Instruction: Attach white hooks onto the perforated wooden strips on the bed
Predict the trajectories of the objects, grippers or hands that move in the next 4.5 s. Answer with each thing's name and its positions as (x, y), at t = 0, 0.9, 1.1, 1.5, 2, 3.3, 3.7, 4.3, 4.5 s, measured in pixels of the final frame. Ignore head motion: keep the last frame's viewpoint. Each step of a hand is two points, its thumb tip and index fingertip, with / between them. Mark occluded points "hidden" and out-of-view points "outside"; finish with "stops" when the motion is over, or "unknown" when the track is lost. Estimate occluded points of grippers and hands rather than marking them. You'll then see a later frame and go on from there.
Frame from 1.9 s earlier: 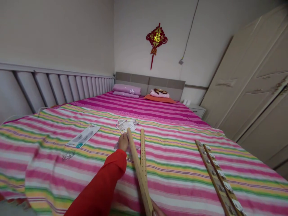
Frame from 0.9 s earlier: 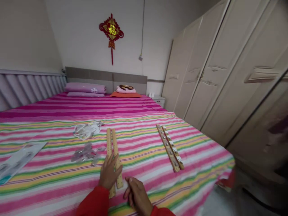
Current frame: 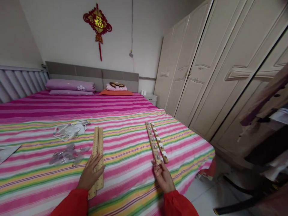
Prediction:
perforated wooden strip: (152, 142) (103, 146) (96, 149) (91, 153) (86, 156) (92, 170) (104, 158) (106, 158) (106, 155)
bunch of clear gray hooks: (153, 140) (102, 142) (94, 143) (90, 140) (86, 137) (69, 153) (76, 154) stops
left hand: (103, 165)/(104, 156) (108, 159)/(99, 150) (96, 156)/(95, 151) (85, 151)/(90, 152) (78, 140)/(79, 138) (66, 139)/(72, 141) (79, 143)/(81, 138) (111, 163)/(110, 153) (111, 163)/(110, 153)
right hand: (159, 160)/(158, 159) (106, 170)/(105, 167) (95, 175)/(96, 169) (89, 173)/(90, 170) (88, 177)/(88, 173) unknown

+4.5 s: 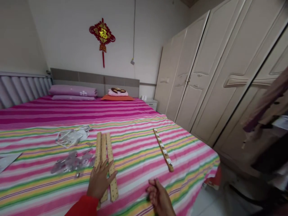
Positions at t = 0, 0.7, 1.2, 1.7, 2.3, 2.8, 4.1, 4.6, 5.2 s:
perforated wooden strip: (162, 149) (162, 152) (138, 157) (104, 158) (92, 173) (92, 178) hidden (122, 158) (120, 160)
bunch of white hooks: (163, 147) (161, 148) (137, 152) (103, 151) (85, 150) (83, 150) (82, 152) (86, 160) (86, 160)
left hand: (114, 172)/(113, 161) (114, 173)/(113, 162) (111, 177)/(111, 169) (106, 170)/(100, 160) (85, 159)/(85, 156) (83, 152)/(84, 150) (80, 146)/(83, 147) (92, 162)/(96, 157) (96, 179)/(96, 174)
right hand: (154, 178)/(149, 182) (168, 172)/(169, 171) (148, 183)/(146, 182) (104, 190)/(104, 188) (92, 200)/(91, 195) (94, 210)/(93, 201) unknown

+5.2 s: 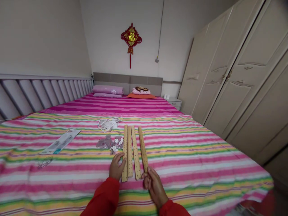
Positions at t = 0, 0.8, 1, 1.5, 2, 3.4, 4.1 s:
right hand: (148, 166)/(145, 170) (146, 168)/(143, 164) (146, 168)/(143, 163) (146, 168)/(143, 163) (146, 168)/(143, 163) (146, 168)/(143, 166) (146, 168)/(144, 169)

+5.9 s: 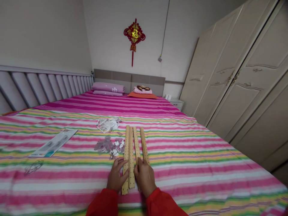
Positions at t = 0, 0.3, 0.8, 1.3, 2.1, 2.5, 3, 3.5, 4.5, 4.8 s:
white hook: hidden hidden hidden hidden hidden hidden (121, 144) (123, 144) (152, 185) (155, 185)
left hand: (127, 168)/(128, 161) (127, 168)/(128, 161) (127, 168)/(129, 161) (124, 168)/(129, 162) (124, 167)/(129, 164) (124, 166)/(127, 164) (123, 167)/(125, 167) (123, 167)/(125, 167) (148, 189)/(151, 182) (154, 190)/(154, 183)
right hand: (139, 165)/(137, 159) (139, 165)/(138, 160) (132, 173)/(129, 171) (131, 171)/(128, 168) (131, 169)/(129, 168) (132, 163)/(129, 164) (120, 146)/(121, 147) (123, 147)/(121, 144) (156, 183)/(155, 180) (159, 188)/(157, 181)

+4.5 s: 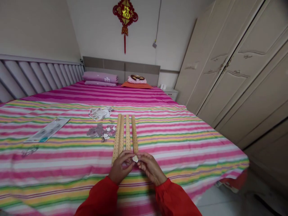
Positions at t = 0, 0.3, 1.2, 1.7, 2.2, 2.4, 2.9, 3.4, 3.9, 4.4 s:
white hook: (135, 158) (137, 158) (137, 152) (136, 153) (136, 153) (136, 153) (137, 154) (137, 156) (136, 153) (136, 153)
white hook: hidden hidden hidden hidden hidden hidden hidden (105, 137) (106, 137) (115, 138)
left hand: (132, 162)/(135, 156) (137, 162)/(138, 157) (137, 150)/(136, 150) (135, 150)/(136, 149) (135, 149)/(136, 149) (133, 152)/(135, 150) (135, 155)/(138, 151) (134, 158)/(138, 152) (107, 138)/(109, 132) unknown
right hand: (138, 156)/(138, 155) (140, 159)/(139, 155) (138, 150)/(140, 152) (138, 150)/(139, 151) (138, 150)/(140, 152) (138, 150)/(140, 152) (137, 149)/(140, 151) (137, 149)/(140, 152) (140, 145)/(142, 154) (141, 145)/(142, 153)

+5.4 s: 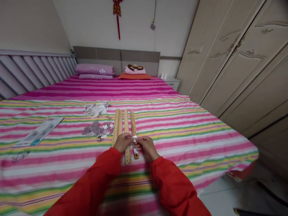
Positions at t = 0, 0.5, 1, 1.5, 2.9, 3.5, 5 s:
left hand: (137, 138)/(135, 137) (135, 140)/(136, 139) (134, 140)/(136, 139) (133, 142)/(134, 140) (134, 144)/(138, 141) (133, 145)/(138, 142) (108, 139)/(111, 132)

